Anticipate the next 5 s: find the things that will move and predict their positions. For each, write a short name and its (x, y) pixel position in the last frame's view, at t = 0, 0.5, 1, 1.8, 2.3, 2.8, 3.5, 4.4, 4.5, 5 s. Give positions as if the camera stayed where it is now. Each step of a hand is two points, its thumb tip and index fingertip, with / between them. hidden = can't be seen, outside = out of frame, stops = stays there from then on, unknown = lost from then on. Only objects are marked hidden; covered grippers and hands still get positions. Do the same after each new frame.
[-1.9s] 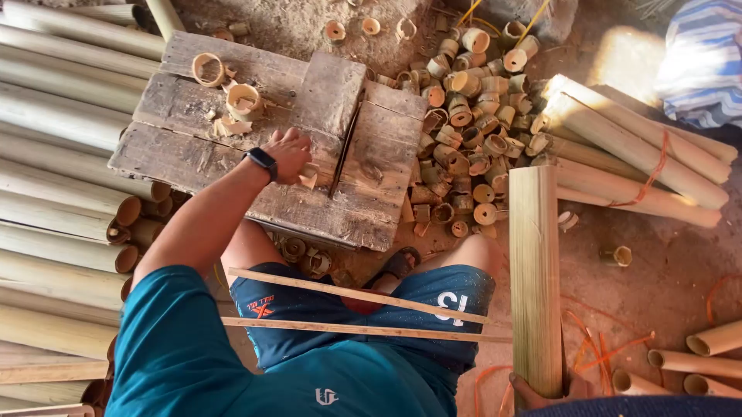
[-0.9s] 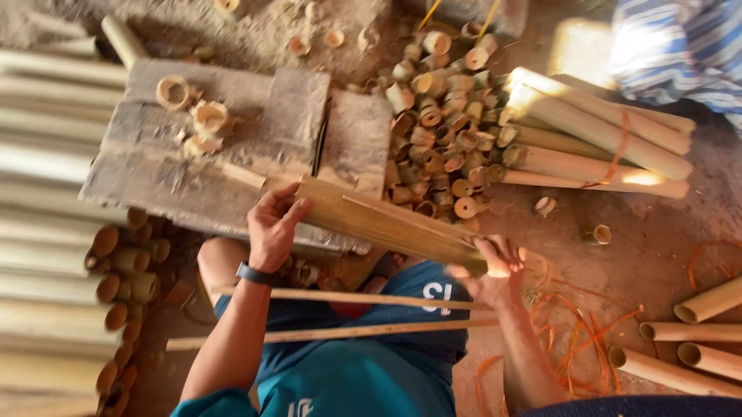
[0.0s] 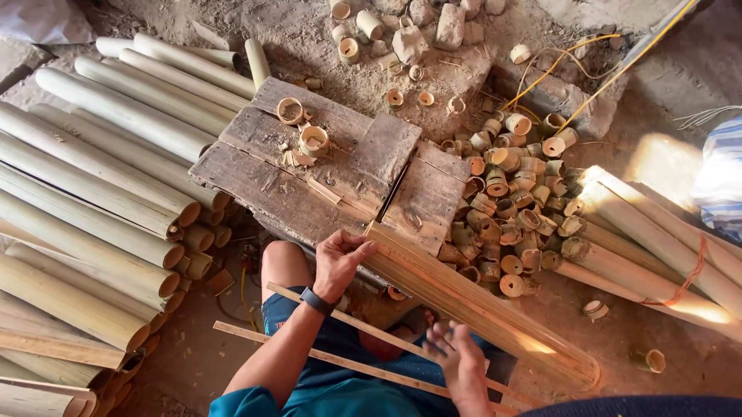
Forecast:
greenish split bamboo tube: (478, 303) (563, 297) (484, 278) (464, 264) (455, 251) (465, 251) (465, 248) (467, 245) (467, 244) (472, 241)
thin bamboo measuring stick: (475, 295) (480, 286) (484, 278) (475, 254) (485, 252) (496, 250) (506, 253) (510, 255) (513, 256) (515, 249)
left hand: (370, 245)/(364, 243) (411, 251)/(402, 237) (481, 268)/(477, 241) (406, 254)/(407, 238) (366, 226)/(376, 189) (381, 193)/(378, 188) (381, 183)/(377, 187) (383, 173)/(373, 188) stops
right hand: (465, 330)/(451, 325) (559, 322)/(584, 312) (503, 316)/(504, 282) (486, 303)/(501, 261) (488, 299)/(504, 252) (488, 292)/(517, 254) (494, 286)/(522, 250) (501, 289)/(528, 257) (502, 290)/(526, 260) (506, 284)/(533, 258)

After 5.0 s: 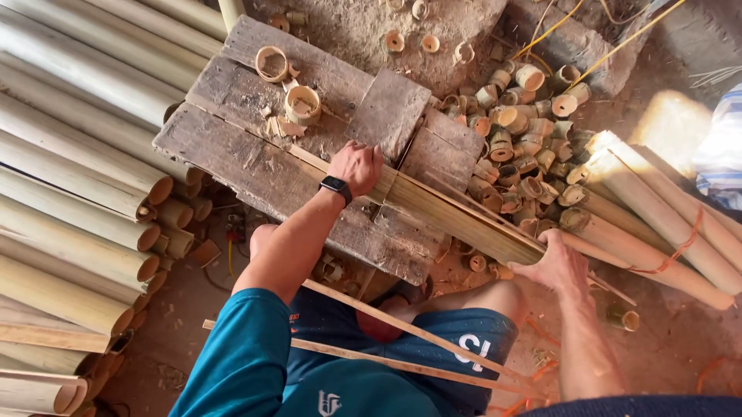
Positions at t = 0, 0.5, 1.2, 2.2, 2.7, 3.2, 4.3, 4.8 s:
greenish split bamboo tube: (478, 228) (477, 243) (483, 263) (577, 370) (613, 351) (410, 272) hidden hidden
thin bamboo measuring stick: (522, 235) (519, 245) (512, 249) (582, 270) (683, 373) (467, 239) (555, 225) (500, 229)
long thin bamboo strip: (406, 328) (406, 328) (406, 328) (470, 337) (436, 314) (314, 382) (333, 384) hidden
long thin bamboo strip: (362, 357) (362, 357) (362, 357) (439, 352) (417, 328) (303, 382) (317, 377) hidden
short bamboo node piece: (378, 183) (372, 193) (369, 195) (494, 326) hidden hidden hidden hidden
left hand: (379, 153)/(372, 164) (380, 181)/(373, 174) (377, 153)/(358, 177) (484, 359)/(493, 319) (433, 319)/(451, 311) (379, 405)/(378, 327) (343, 379)/(347, 350) unknown
right hand: (510, 272)/(540, 245) (513, 276)/(537, 251) (526, 294)/(529, 272) outside outside (459, 334)/(475, 322) (504, 241)/(494, 256) (458, 233)/(448, 240)

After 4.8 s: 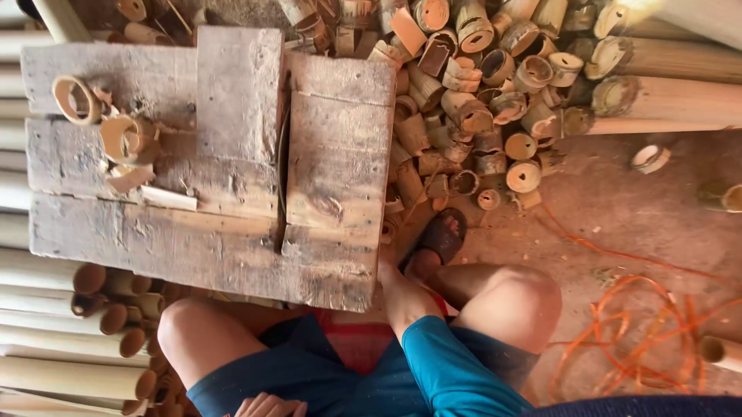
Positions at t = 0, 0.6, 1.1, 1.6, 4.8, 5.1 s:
pale bamboo tube: hidden hidden hidden hidden (634, 217) (590, 310)
thin bamboo measuring stick: (442, 178) (416, 188) (265, 329) (330, 238) hidden (615, 378)
long thin bamboo strip: hidden hidden (304, 365) (304, 365) (304, 365) outside
long thin bamboo strip: hidden hidden (290, 365) (290, 365) (290, 365) outside
flat bamboo splinter: hidden hidden (201, 216) outside hidden hidden
right hand: (410, 193)/(402, 204) (390, 236)/(386, 243) (229, 356)/(232, 337) (346, 323)/(346, 310) (541, 309)/(552, 314) outside/(560, 405)

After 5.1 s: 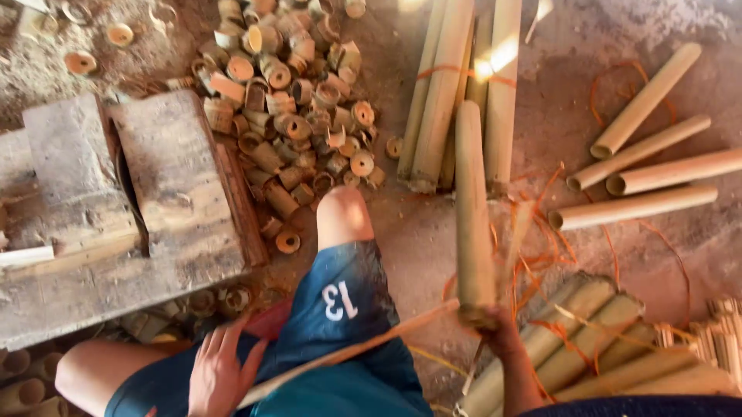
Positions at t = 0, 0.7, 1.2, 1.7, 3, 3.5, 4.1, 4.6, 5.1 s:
pale bamboo tube: (473, 214) (281, 230) (250, 303) (250, 292) (278, 191) (281, 179) (276, 175) (279, 180) (286, 208)
thin bamboo measuring stick: (510, 261) (526, 270) (248, 292) (269, 291) hidden hidden hidden hidden hidden
long thin bamboo strip: (348, 351) (265, 366) stops
long thin bamboo strip: (340, 357) (250, 373) stops
left hand: (267, 353)/(250, 324) (95, 334)/(154, 260) (93, 345)/(120, 305) (123, 313)/(138, 297) (245, 226)/(202, 181) (245, 214)/(204, 174) (237, 202)/(205, 165) (241, 212)/(205, 170) (133, 250)/(55, 264)
right hand: (492, 310)/(481, 303) (506, 364)/(507, 306) (282, 289)/(262, 284) (275, 298)/(264, 291) (307, 212)/(307, 158) (322, 200)/(323, 147) (314, 202)/(321, 146) (320, 201)/(331, 154) (315, 231)/(313, 185)

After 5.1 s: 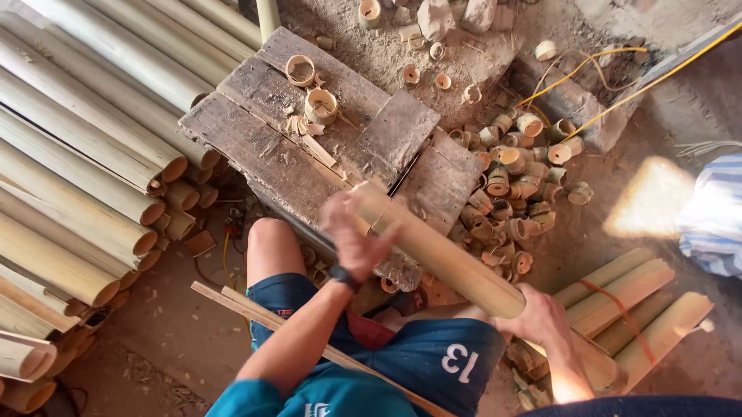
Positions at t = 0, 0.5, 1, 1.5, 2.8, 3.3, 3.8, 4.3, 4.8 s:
pale bamboo tube: (478, 284) (487, 348) (525, 371) (521, 363) (483, 347) (482, 343) (501, 348) (567, 220) (431, 221)
thin bamboo measuring stick: hidden hidden outside outside (483, 334) (475, 342) (491, 353) (619, 317) (472, 222)
jagged bamboo ring: (366, 203) (398, 260) (543, 235) (527, 244) hidden hidden hidden hidden hidden
left hand: (401, 229)/(363, 196) (394, 236)/(403, 222) (561, 205)/(554, 209) (547, 214)/(526, 222) (389, 273)/(385, 256) (390, 271)/(389, 262) (404, 281)/(400, 278) (523, 327)/(526, 231) (480, 260)/(439, 225)
right hand: (496, 322)/(512, 289) (510, 404)/(532, 377) outside/(543, 414) outside/(547, 413) (491, 350)/(492, 330) (462, 349)/(470, 346) (507, 351)/(497, 330) (558, 327)/(597, 283) (495, 313)/(502, 258)

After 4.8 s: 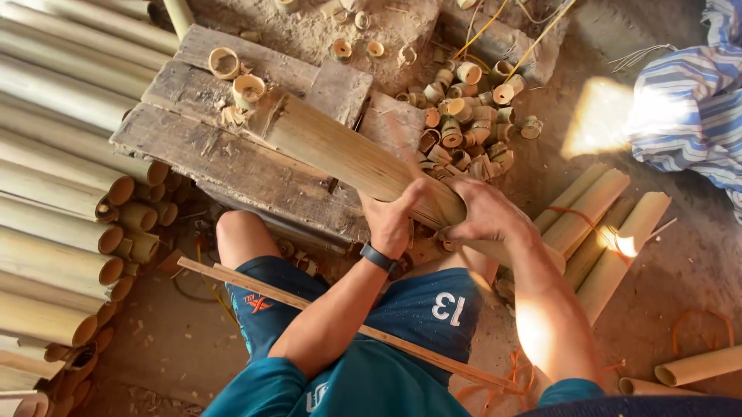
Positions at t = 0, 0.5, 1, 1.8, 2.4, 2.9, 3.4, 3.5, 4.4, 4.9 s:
pale bamboo tube: (371, 168) (370, 212) (351, 230) (380, 227) (401, 206) (400, 190) (406, 187) stops
thin bamboo measuring stick: (412, 162) (439, 249) (418, 253) hidden hidden hidden (436, 183) (445, 184) (457, 182) (458, 188)
left hand: (420, 190)/(379, 170) (348, 204)/(342, 199) (308, 218)/(311, 212) (352, 209)/(357, 208) (316, 171)/(312, 150) (312, 163)/(312, 138) (311, 148)/(313, 134) (315, 138)/(313, 134) (317, 135)/(312, 130) (322, 134)/(317, 131)
right hand: (450, 241)/(448, 191) (424, 244)/(440, 226) (406, 253)/(411, 245) (414, 243)/(422, 212) (421, 238)/(438, 199) (421, 223)/(435, 184) (422, 218)/(440, 179) (425, 216)/(446, 178) (426, 215)/(451, 180) (425, 220)/(450, 186)

